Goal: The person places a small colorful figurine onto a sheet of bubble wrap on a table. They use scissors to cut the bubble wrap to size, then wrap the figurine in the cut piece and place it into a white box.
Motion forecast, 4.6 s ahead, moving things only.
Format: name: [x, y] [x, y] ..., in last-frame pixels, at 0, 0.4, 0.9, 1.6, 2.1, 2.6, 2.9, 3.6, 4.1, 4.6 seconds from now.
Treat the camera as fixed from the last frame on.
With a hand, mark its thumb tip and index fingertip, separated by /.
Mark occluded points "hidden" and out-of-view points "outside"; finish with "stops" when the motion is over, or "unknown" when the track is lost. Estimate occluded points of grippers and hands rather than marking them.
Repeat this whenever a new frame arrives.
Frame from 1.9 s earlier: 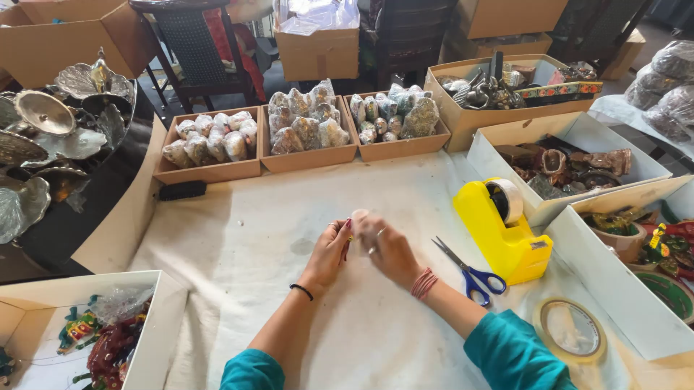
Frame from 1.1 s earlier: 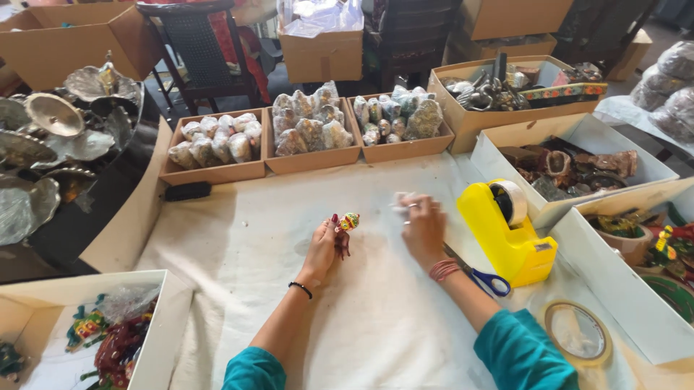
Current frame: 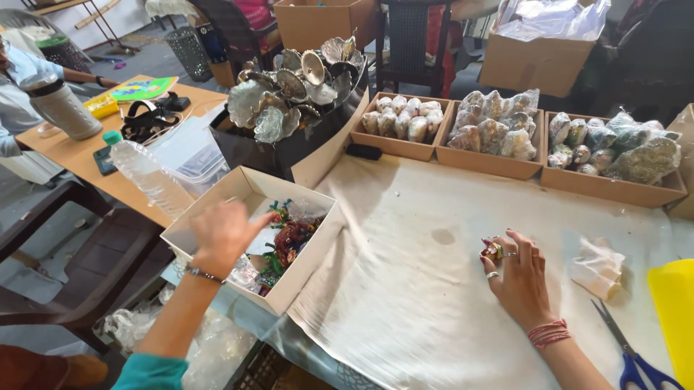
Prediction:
small bubble wrap scrap: hidden [216, 211] [351, 190] [255, 198] [250, 231] [250, 231] hidden hidden hidden hidden
small clear plastic wrap scrap: [307, 206] [307, 206] [307, 206] [307, 206] [312, 211] [275, 198] [264, 216] [264, 216] [263, 215] hidden
left hand: [276, 218]/[239, 222] [210, 215]/[200, 216] [336, 195]/[354, 194] [241, 204]/[255, 191] [317, 222]/[313, 204] [275, 196]/[272, 189] [301, 257]/[309, 250] [303, 246]/[302, 253] [266, 215]/[264, 210] [273, 226]/[266, 233]

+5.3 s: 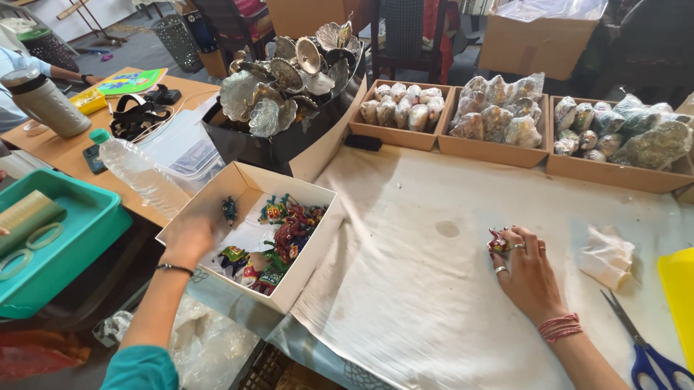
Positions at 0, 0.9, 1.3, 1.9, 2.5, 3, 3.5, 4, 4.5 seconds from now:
small colorful elephant figurine: [499, 245] [494, 244] [489, 242] [484, 240] [488, 240] [509, 246] [516, 257] [512, 237] [512, 237]
large bubble wrap sheet: hidden hidden hidden [135, 326] [132, 291] [372, 219] [492, 259] [505, 244] [485, 247]
left hand: [211, 233]/[211, 230] [200, 232]/[190, 235] [152, 301]/[134, 302] [154, 329]/[145, 328] [101, 289]/[94, 294] [379, 229]/[381, 225] [494, 226]/[481, 198] [465, 240]/[469, 239] [448, 234]/[451, 230]
right hand: [495, 258]/[505, 232] [496, 259]/[505, 234] [495, 256]/[502, 231] [497, 255]/[504, 230] [499, 257]/[507, 232] [499, 258]/[512, 237] [507, 262]/[496, 250] [531, 243]/[520, 242] [530, 248]/[536, 232]

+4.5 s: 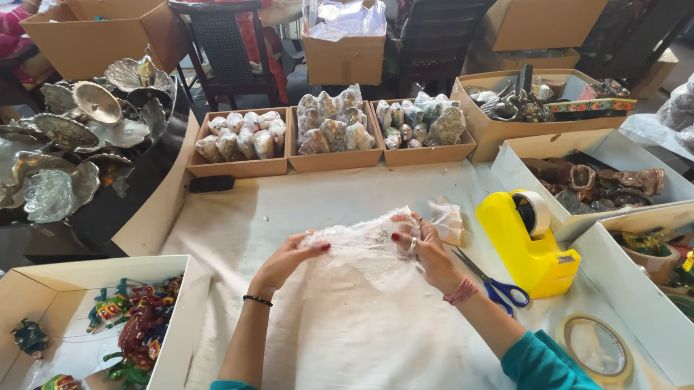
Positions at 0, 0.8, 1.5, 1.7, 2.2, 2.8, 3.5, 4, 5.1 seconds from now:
large bubble wrap sheet: [363, 249] [373, 239] [358, 279] [345, 280] [335, 281] [340, 293] [349, 292] [341, 295] [340, 294]
left hand: [328, 250]/[330, 245] [336, 264]/[340, 246] [347, 272]/[349, 246] [330, 244]/[333, 246] [289, 240]/[285, 241] [314, 249]/[319, 246] [333, 253]/[318, 247] [337, 258]/[317, 229] [334, 257]/[320, 225]
right hand: [396, 237]/[396, 221] [428, 213]/[421, 209] [402, 232]/[384, 237] [378, 258]/[374, 238] [399, 269]/[385, 263] [389, 260]/[388, 271] [387, 260]/[394, 240] [360, 333]/[354, 314] [376, 339]/[375, 337]

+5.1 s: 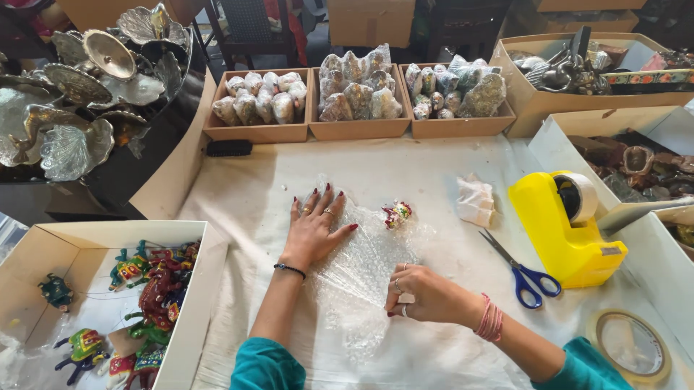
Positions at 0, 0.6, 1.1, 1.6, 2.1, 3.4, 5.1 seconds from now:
large bubble wrap sheet: [358, 265] [350, 262] [347, 247] [351, 249] [352, 249] [345, 238] [374, 262]
left hand: [353, 228]/[340, 194] [350, 281]/[355, 258] [378, 269]/[370, 243] [370, 264]/[366, 242] [373, 274]/[372, 232] [380, 288]/[380, 284] [389, 285]/[388, 294]
right hand: [393, 314]/[392, 312] [384, 304]/[385, 299] [385, 295]/[387, 288] [394, 304]/[392, 301] [413, 279]/[395, 262] [396, 291]/[394, 282] unknown

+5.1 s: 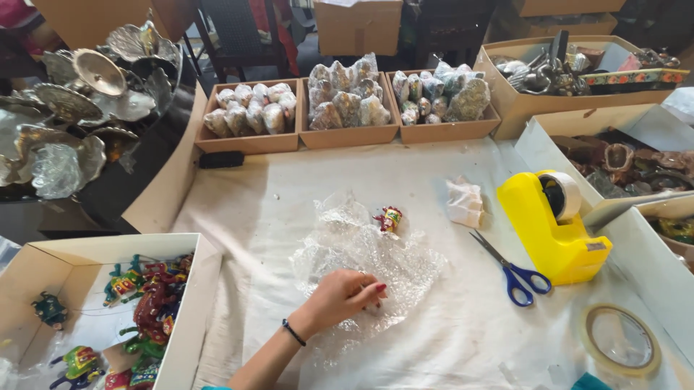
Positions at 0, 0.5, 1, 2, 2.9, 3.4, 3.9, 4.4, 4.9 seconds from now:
small colorful elephant figurine: [388, 219] [388, 219] [388, 219] [388, 219] [388, 219] [408, 194] [416, 196] stops
large bubble wrap sheet: [367, 265] [365, 267] [363, 275] [380, 283] [365, 269] [372, 257] [382, 245] [373, 251] [366, 249]
left hand: [382, 288]/[381, 297] [387, 303]/[384, 300] [384, 304]/[372, 279] [367, 262]/[357, 225] [393, 285]/[367, 237] [399, 286]/[382, 232] [393, 262]/[367, 223] [365, 258]/[337, 213] [363, 251]/[342, 204]

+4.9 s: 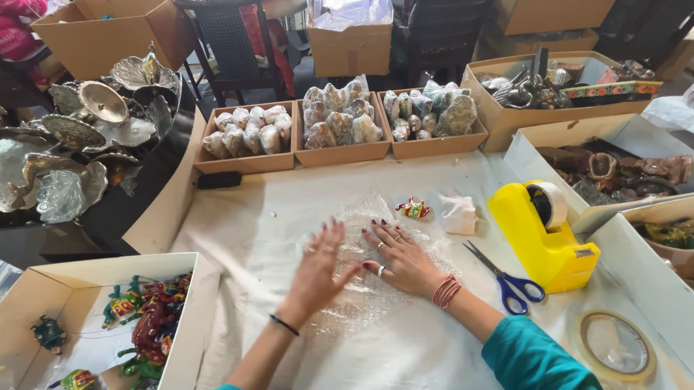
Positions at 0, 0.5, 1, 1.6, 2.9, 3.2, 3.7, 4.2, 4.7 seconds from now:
large bubble wrap sheet: [363, 265] [370, 266] [370, 266] [370, 266] [350, 258] stops
blue-handled scissors: [503, 277] [503, 279] [516, 297] [521, 295] [448, 303] [448, 294] [440, 289] [437, 287] [441, 293]
left hand: [361, 268]/[340, 222] [372, 286]/[342, 237] [368, 285]/[338, 238] [385, 281]/[361, 238] [400, 290]/[403, 285] [401, 290]/[403, 285] [402, 289]/[403, 283] stops
right hand: [368, 265]/[367, 230] [496, 286]/[510, 275] [527, 322]/[551, 304] [532, 319]/[553, 311] [465, 315]/[471, 334] [472, 295]/[472, 329] [461, 294]/[462, 319] [459, 291]/[457, 322] [456, 313]/[458, 320]

